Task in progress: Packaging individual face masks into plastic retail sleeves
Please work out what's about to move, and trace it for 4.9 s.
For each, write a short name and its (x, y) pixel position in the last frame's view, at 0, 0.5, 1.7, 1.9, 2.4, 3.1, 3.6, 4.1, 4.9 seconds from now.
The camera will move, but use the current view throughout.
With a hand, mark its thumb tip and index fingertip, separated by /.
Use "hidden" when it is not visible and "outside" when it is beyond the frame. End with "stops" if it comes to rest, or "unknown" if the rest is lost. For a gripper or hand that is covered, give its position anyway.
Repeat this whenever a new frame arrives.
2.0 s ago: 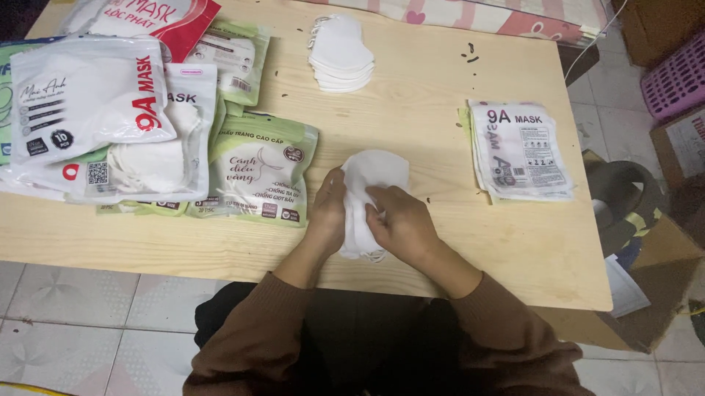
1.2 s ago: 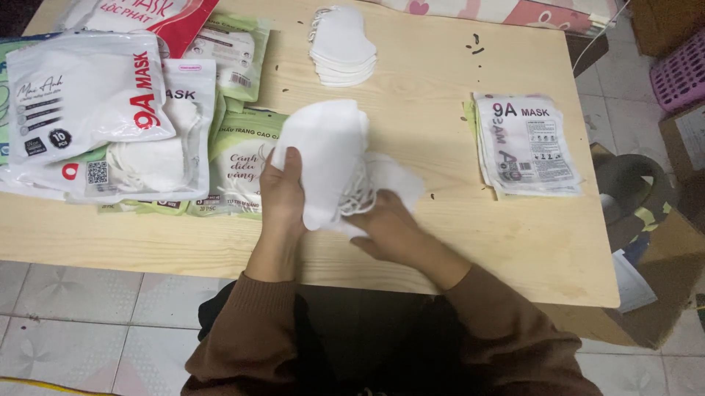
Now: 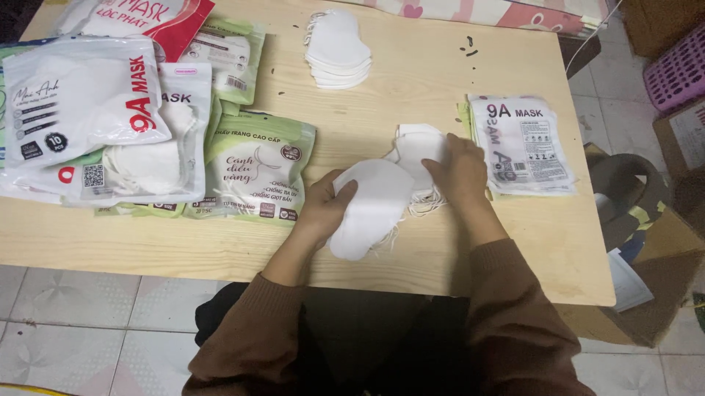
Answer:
stack of white face masks: (369, 207) (367, 205) (366, 211) (360, 215) (373, 222) (368, 208) (356, 202) (368, 211) (392, 234)
left hand: (349, 178)/(358, 174) (347, 179)/(356, 174) (357, 177)/(368, 171) (349, 174)/(358, 168) (368, 184)/(372, 177) (349, 173)/(359, 166) (344, 171)/(350, 163) (347, 176)/(355, 172) (351, 193)/(364, 194)
right hand: (425, 163)/(448, 137) (430, 159)/(442, 145) (393, 184)/(395, 166) (419, 161)/(420, 152) (389, 185)/(388, 179) (422, 168)/(444, 142) (450, 155)/(469, 116) (393, 191)/(397, 154) (390, 240)/(388, 212)

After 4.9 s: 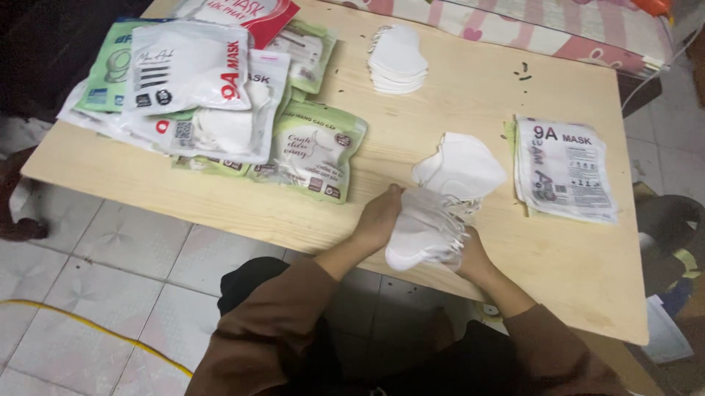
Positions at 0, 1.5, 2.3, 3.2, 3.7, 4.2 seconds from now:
stack of white face masks: (424, 231) (407, 228) stops
light green Canh Dieu Vang mask pack: (312, 152) (310, 149) (327, 167) outside (192, 10) outside
left hand: (395, 182)/(404, 189) (286, 164)/(259, 182) (305, 154)/(297, 170) outside (166, 1)/(138, 44) (308, 113)/(299, 95)
right hand: (421, 238)/(423, 213) (417, 206)/(447, 209) (319, 141)/(344, 143) outside (371, 78)/(380, 43) (450, 176)/(454, 156)

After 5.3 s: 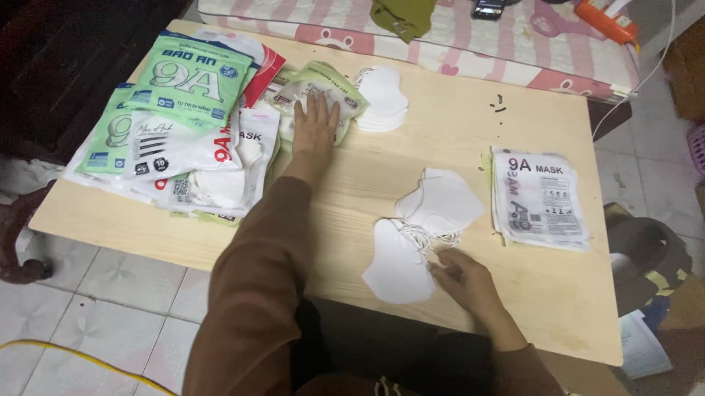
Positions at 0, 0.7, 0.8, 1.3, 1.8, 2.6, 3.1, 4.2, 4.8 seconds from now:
stack of white face masks: (398, 264) (398, 264) (398, 264) (398, 264) (393, 260) (380, 228) (385, 250) (370, 250) (369, 250)
light green Canh Dieu Vang mask pack: (321, 99) (332, 156) (324, 152) (321, 145) stops
left hand: (333, 133)/(337, 102) (347, 186)/(340, 157) (340, 180)/(327, 153) (356, 219)/(354, 196) (374, 321)/(386, 272) (369, 232)/(370, 213) (381, 235)/(380, 211) (358, 195)/(378, 216) (361, 198)/(379, 219)
right hand: (434, 271)/(438, 256) (431, 277)/(433, 258) (431, 275)/(434, 257) (423, 277)/(435, 256) (401, 283)/(413, 264) (403, 239)/(395, 227) (399, 248)/(400, 232) (387, 248)/(390, 217) (383, 256)/(384, 231)

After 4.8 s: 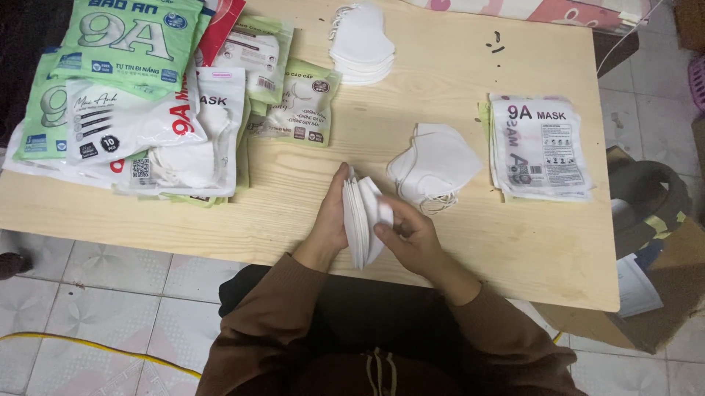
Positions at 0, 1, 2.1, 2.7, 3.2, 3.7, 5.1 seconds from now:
stack of white face masks: (362, 220) (362, 218) (363, 216) (364, 217) (363, 217) (364, 217) (395, 183)
left hand: (350, 165)/(372, 186) (347, 167)/(368, 183) (349, 168)/(372, 183) (347, 167)/(364, 183) (348, 165)/(368, 183) (348, 166)/(367, 182) (343, 160)/(341, 158)
right hand: (378, 228)/(377, 200) (377, 228)/(371, 211) (378, 224)/(371, 207) (369, 228)/(366, 209) (386, 219)/(369, 206) (386, 220)/(377, 194) (420, 194)/(435, 166)

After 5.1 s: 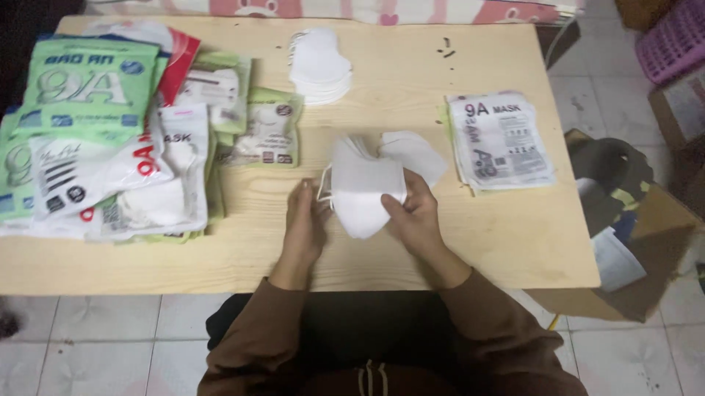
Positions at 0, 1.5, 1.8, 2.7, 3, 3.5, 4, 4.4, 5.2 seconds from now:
stack of white face masks: (363, 189) (283, 166) (290, 166) (299, 169) (302, 171) (304, 171) (305, 176) (323, 174) (278, 163)
single white face mask: hidden hidden hidden hidden hidden (387, 134) (350, 148) (331, 176) hidden
left hand: (308, 174)/(309, 172) (290, 181)/(282, 163) (296, 182)/(290, 167) (301, 185)/(296, 171) (305, 185)/(299, 171) (306, 185)/(302, 174) (316, 187)/(307, 173) (312, 184)/(318, 171) (287, 175)/(275, 163)
right hand: (387, 196)/(398, 168) (454, 147)/(449, 133) (401, 141)/(416, 114) (401, 146)/(410, 112) (401, 148)/(412, 108) (404, 137)/(406, 129) (366, 179)/(372, 174) (345, 201)/(344, 195) (479, 182)/(472, 173)

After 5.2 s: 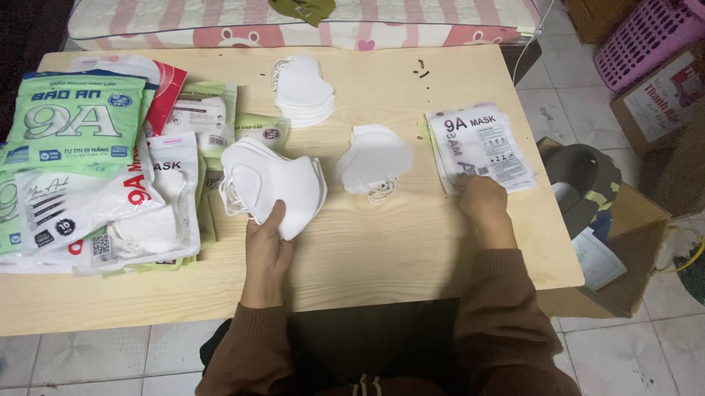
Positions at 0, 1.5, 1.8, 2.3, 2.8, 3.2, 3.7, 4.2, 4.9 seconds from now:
stack of white face masks: (272, 187) (257, 181) (243, 182) (313, 197) (361, 177) (421, 172) (404, 197) (347, 236) (361, 228)
clear 9A mask sleeve with dark lettering: (481, 148) (490, 149) (390, 215) (339, 276) (339, 276) (329, 265) (277, 247) (292, 249) (298, 250)
clear 9A mask sleeve with red lettering: hidden (450, 144) (470, 154) stops
left hand: (282, 198)/(269, 187) (266, 195)/(252, 182) (253, 195)/(235, 184) (321, 215)/(311, 209) (353, 226)/(319, 202) (390, 280)/(384, 238) (326, 254)/(318, 229) (339, 238)/(330, 220) (332, 233)/(328, 213)
right hand: (465, 193)/(458, 185) (472, 168)/(482, 162) (374, 203)/(388, 153) (344, 243)/(336, 205) (368, 193)/(379, 178) (433, 180)/(437, 152) (420, 199)/(415, 169) (360, 229)/(352, 208) (365, 221)/(358, 200)

